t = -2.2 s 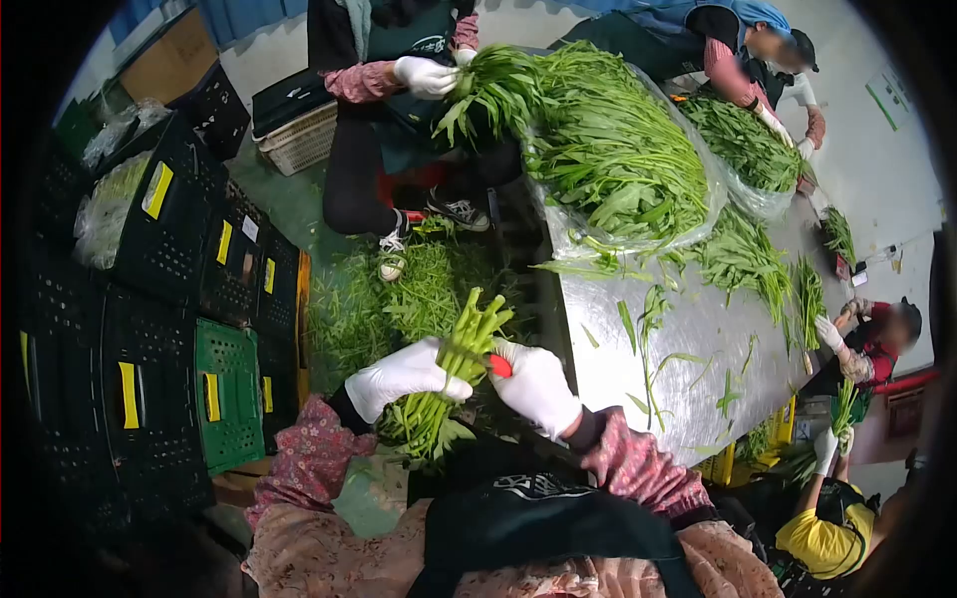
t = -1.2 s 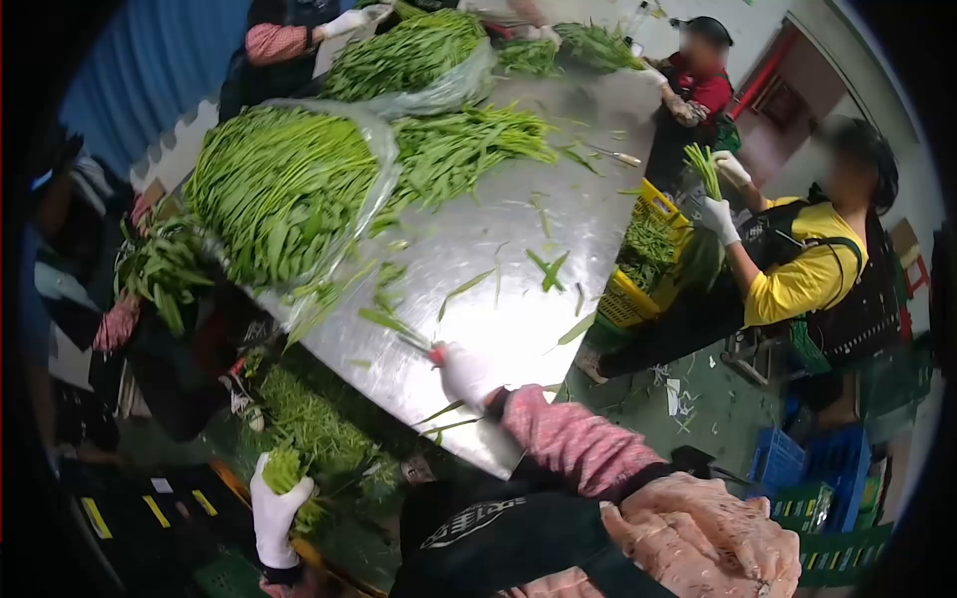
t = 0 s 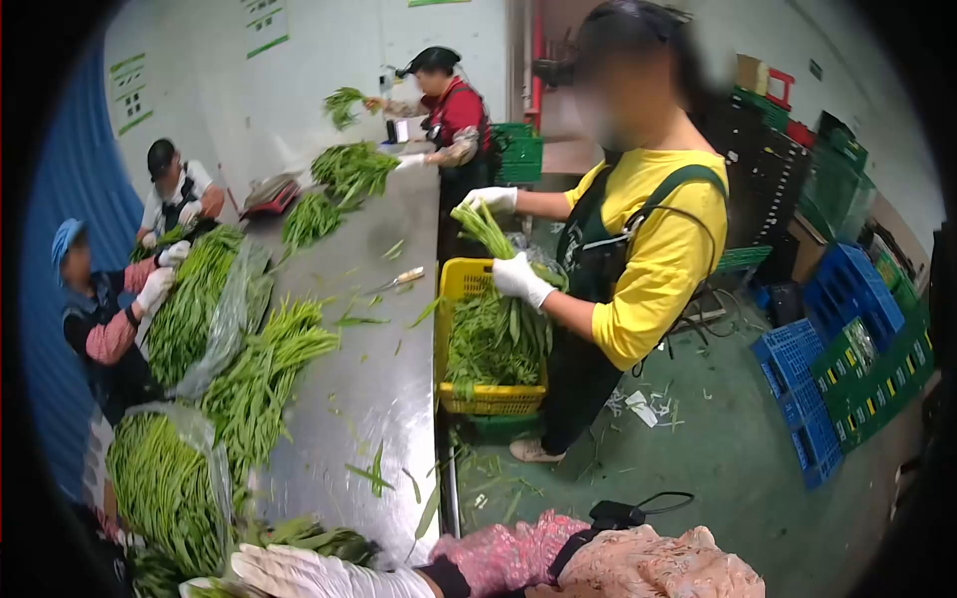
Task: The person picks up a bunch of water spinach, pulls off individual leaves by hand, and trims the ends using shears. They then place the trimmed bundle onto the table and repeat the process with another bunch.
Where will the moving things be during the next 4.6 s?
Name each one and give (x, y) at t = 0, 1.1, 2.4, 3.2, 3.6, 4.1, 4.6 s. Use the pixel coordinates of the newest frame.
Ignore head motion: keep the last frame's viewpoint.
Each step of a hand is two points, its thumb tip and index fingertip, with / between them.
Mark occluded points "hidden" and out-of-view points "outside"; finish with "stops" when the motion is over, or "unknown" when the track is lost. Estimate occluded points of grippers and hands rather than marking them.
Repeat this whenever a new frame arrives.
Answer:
bunch of water spinach: (284, 556) (378, 496) (371, 586) outside outside outside outside
left hand: outside/(220, 585) (283, 490)/(307, 446) outside outside outside outside outside
right hand: outside/(247, 580) (386, 559)/(357, 508) outside/(354, 554) outside outside outside outside/(297, 597)

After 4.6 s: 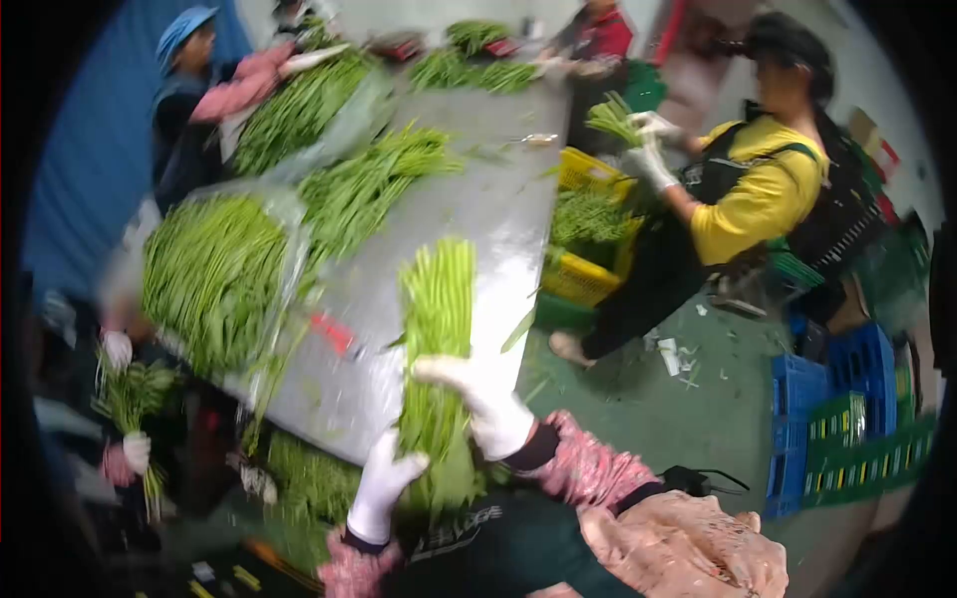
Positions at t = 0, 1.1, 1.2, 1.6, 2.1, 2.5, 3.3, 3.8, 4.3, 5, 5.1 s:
bunch of water spinach: (438, 374) (417, 414) (411, 395) (394, 408) (351, 421) (348, 430) (391, 433) (405, 420) stops
left hand: (441, 444)/(430, 395) (416, 421)/(428, 399) (414, 406)/(432, 390) (380, 409)/(402, 399) (344, 441)/(355, 414) (362, 465)/(359, 425) (400, 477)/(405, 449) (406, 472)/(412, 445) (402, 471)/(413, 430) (413, 456)/(419, 429) (407, 461)/(415, 429)
right hand: (442, 348)/(428, 333) (425, 396)/(431, 400) (420, 399)/(431, 397) (411, 422)/(420, 388) (411, 365)/(405, 359) (455, 319)/(447, 310) (430, 389)/(442, 376) (449, 375)/(458, 359) (462, 384)/(467, 357) (440, 392)/(444, 375) (464, 359)/(466, 350)

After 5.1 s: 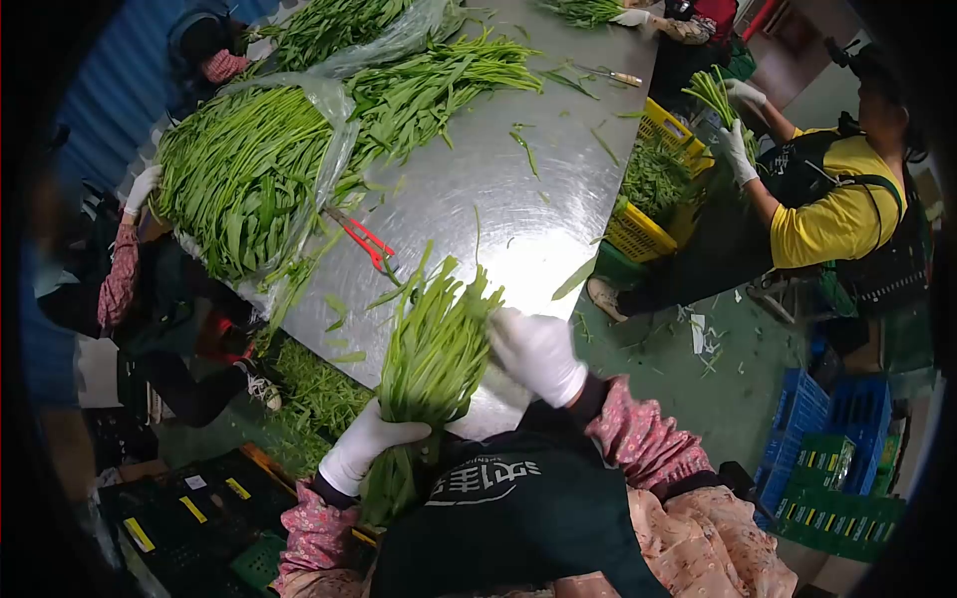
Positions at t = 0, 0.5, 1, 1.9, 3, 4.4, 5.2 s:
bunch of water spinach: (426, 383) (416, 376) (394, 360) (415, 355) (555, 224) (339, 381) (341, 377)
left hand: (427, 433)/(439, 395) (413, 435)/(427, 372) (369, 399)/(403, 379) (384, 381)/(419, 388) (552, 235)/(558, 259) (313, 416)/(358, 383) (310, 428)/(362, 390)
right hand: (503, 320)/(506, 311) (549, 285)/(542, 274) (558, 257)/(552, 256) (497, 278)/(490, 280) (549, 242)/(543, 260) (389, 297)/(395, 305) (413, 294)/(410, 306)

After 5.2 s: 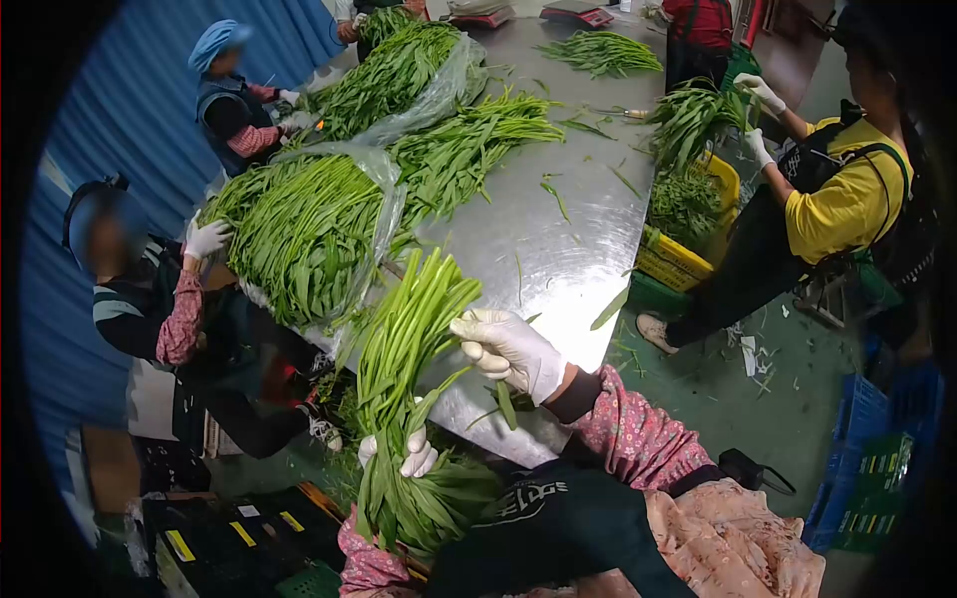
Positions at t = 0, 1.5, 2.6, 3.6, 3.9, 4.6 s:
bunch of water spinach: (401, 395) (420, 421) (339, 396) (476, 403) (490, 417) (493, 419)
left hand: (372, 437)/(419, 405) (384, 440)/(434, 413) (315, 417)/(368, 390) (488, 439)/(489, 409) (494, 459)/(493, 441) (493, 458)/(478, 436)
right hand: (460, 323)/(458, 333) (506, 295)/(505, 306) (490, 386)/(503, 349) (545, 371)/(534, 380) (535, 359)/(530, 354) (522, 372)/(529, 332)

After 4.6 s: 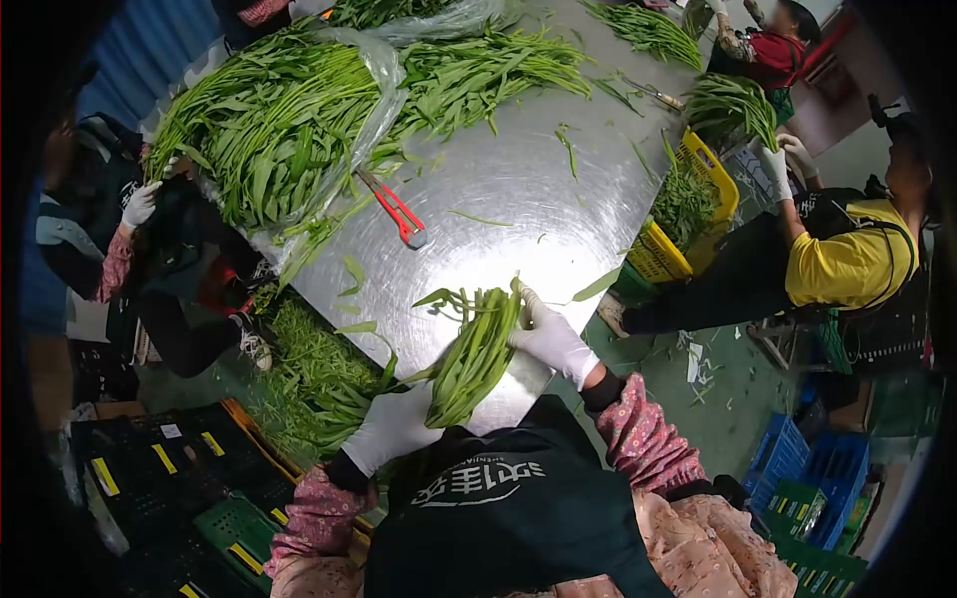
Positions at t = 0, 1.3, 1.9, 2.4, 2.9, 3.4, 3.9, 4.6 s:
left hand: (448, 425)/(434, 397) (425, 424)/(437, 378) (434, 428)/(433, 376) (425, 422)/(430, 376) (416, 421)/(428, 374) stops
right hand: (499, 335)/(513, 289) (547, 303)/(550, 309) (583, 289)/(592, 285) (513, 355)/(510, 341) (512, 366)/(505, 357) (551, 325)/(547, 315) (524, 332)/(535, 326) (539, 341)/(546, 335)

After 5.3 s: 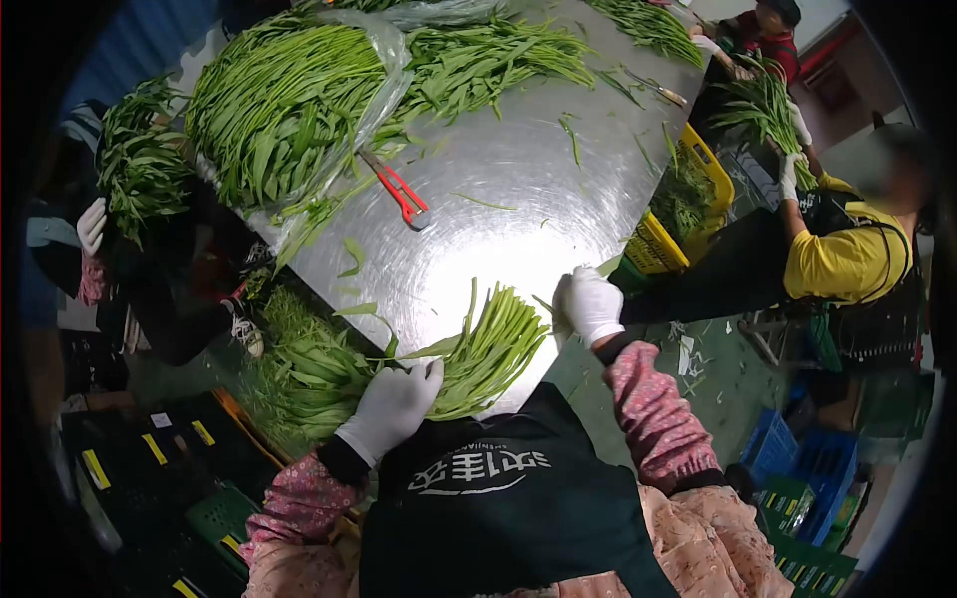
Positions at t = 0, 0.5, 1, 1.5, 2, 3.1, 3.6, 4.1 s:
left hand: (424, 391)/(433, 363) (429, 399)/(437, 351) (420, 398)/(439, 344) (417, 390)/(442, 335) (415, 387)/(441, 345) (425, 385)/(448, 357) (424, 385)/(456, 366) (421, 387)/(448, 362)
right hand: (569, 287)/(574, 284) (503, 357)/(497, 348) (505, 356)/(491, 348) (504, 326)/(507, 320) (545, 313)/(553, 298) (576, 272)/(582, 269) (485, 307)/(483, 297) (489, 334)/(489, 318)

